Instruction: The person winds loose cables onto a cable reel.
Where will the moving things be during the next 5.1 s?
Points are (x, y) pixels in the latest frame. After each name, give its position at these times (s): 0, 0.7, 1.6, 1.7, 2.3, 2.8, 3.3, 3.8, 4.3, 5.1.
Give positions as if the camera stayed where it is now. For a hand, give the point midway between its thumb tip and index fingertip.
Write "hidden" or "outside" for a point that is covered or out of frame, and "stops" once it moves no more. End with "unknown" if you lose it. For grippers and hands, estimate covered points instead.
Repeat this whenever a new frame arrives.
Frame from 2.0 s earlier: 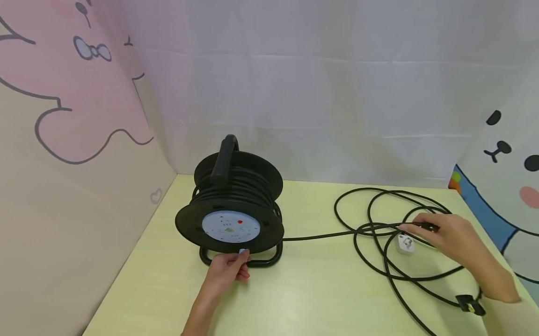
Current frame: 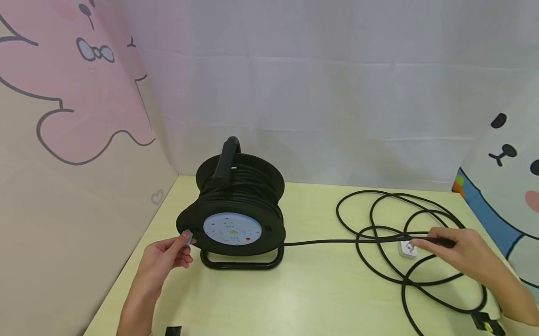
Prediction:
black power cable with white plug: (409, 239) (408, 241) (403, 244) (403, 245) (403, 248) (402, 250) (406, 250) (411, 247) (410, 243) (407, 243)
left hand: (191, 239) (194, 222) (220, 216) (224, 215) (245, 225) (256, 229) (276, 237) (282, 251) (264, 261) (240, 260)
right hand: (420, 247) (419, 249) (401, 252) (397, 252) (391, 256) (391, 259) (400, 261) (408, 257) (425, 252) (407, 251)

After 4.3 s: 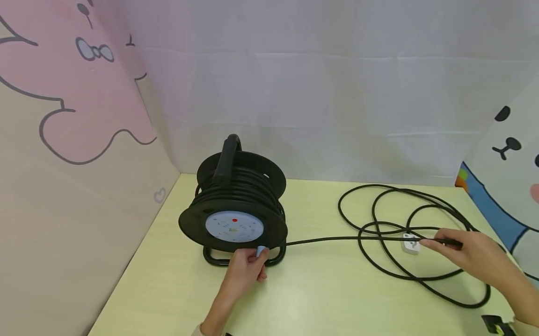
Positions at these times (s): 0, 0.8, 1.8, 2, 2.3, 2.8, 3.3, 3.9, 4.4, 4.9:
black power cable with white plug: (413, 239) (410, 239) (411, 234) (410, 233) (409, 233) (410, 233) (410, 232) (410, 232) (411, 234) (406, 228)
left hand: (266, 259) (242, 258) (207, 248) (198, 243) (191, 235) (200, 217) (245, 217) (277, 231) (285, 244) (276, 256)
right hand: (428, 248) (410, 247) (368, 243) (361, 244) (356, 244) (354, 244) (344, 248) (353, 245) (362, 244) (391, 237)

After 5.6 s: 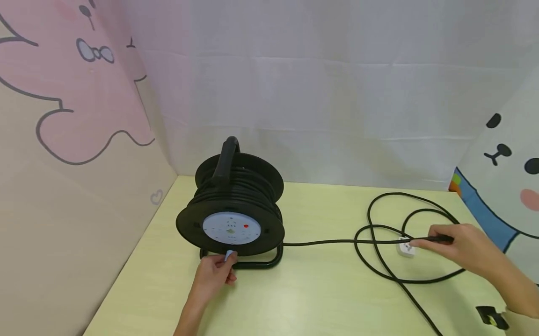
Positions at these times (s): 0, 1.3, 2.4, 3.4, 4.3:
black power cable with white plug: (406, 241) (407, 242) (401, 241) (400, 238) (401, 229)
left hand: (236, 260) (190, 240) (224, 215) (277, 232) (272, 260)
right hand: (425, 246) (390, 244) (374, 248) (355, 244) (392, 237)

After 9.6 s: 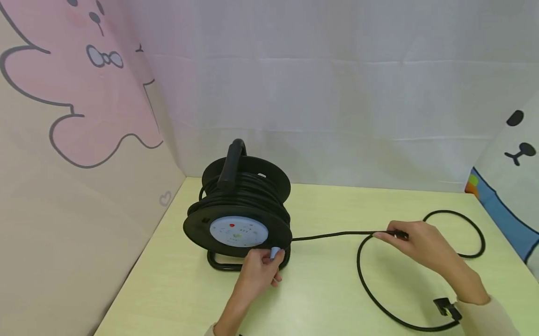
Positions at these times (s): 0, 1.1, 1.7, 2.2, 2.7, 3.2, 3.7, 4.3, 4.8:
black power cable with white plug: (399, 235) (410, 235) (419, 235) (427, 239) (421, 237) (398, 229) (383, 226) (389, 221) (388, 224)
left hand: (282, 260) (249, 265) (216, 256) (196, 236) (211, 221) (236, 219) (264, 226) (290, 254) (263, 268)
right hand: (383, 241) (416, 240) (435, 241) (442, 247) (408, 241) (375, 233) (358, 230) (366, 227) (369, 233)

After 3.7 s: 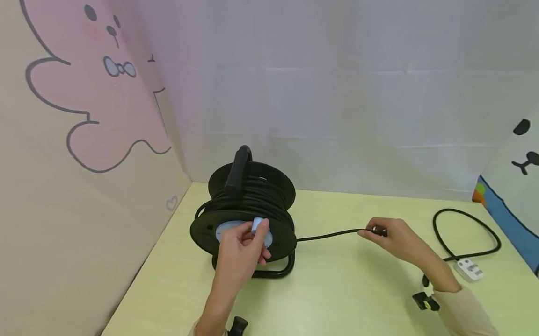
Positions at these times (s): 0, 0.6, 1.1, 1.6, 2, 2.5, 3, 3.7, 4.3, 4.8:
black power cable with white plug: (387, 232) (393, 228) (393, 231) (392, 234) (396, 237) (389, 240) (380, 238) (370, 242) (355, 243) (339, 238)
left hand: (268, 230) (294, 259) (267, 273) (245, 269) (229, 266) (206, 248) (203, 232) (239, 225) (285, 241) (293, 262)
right hand: (362, 236) (371, 233) (373, 239) (374, 244) (383, 247) (408, 248) (408, 249) (383, 253) (366, 251) (355, 246)

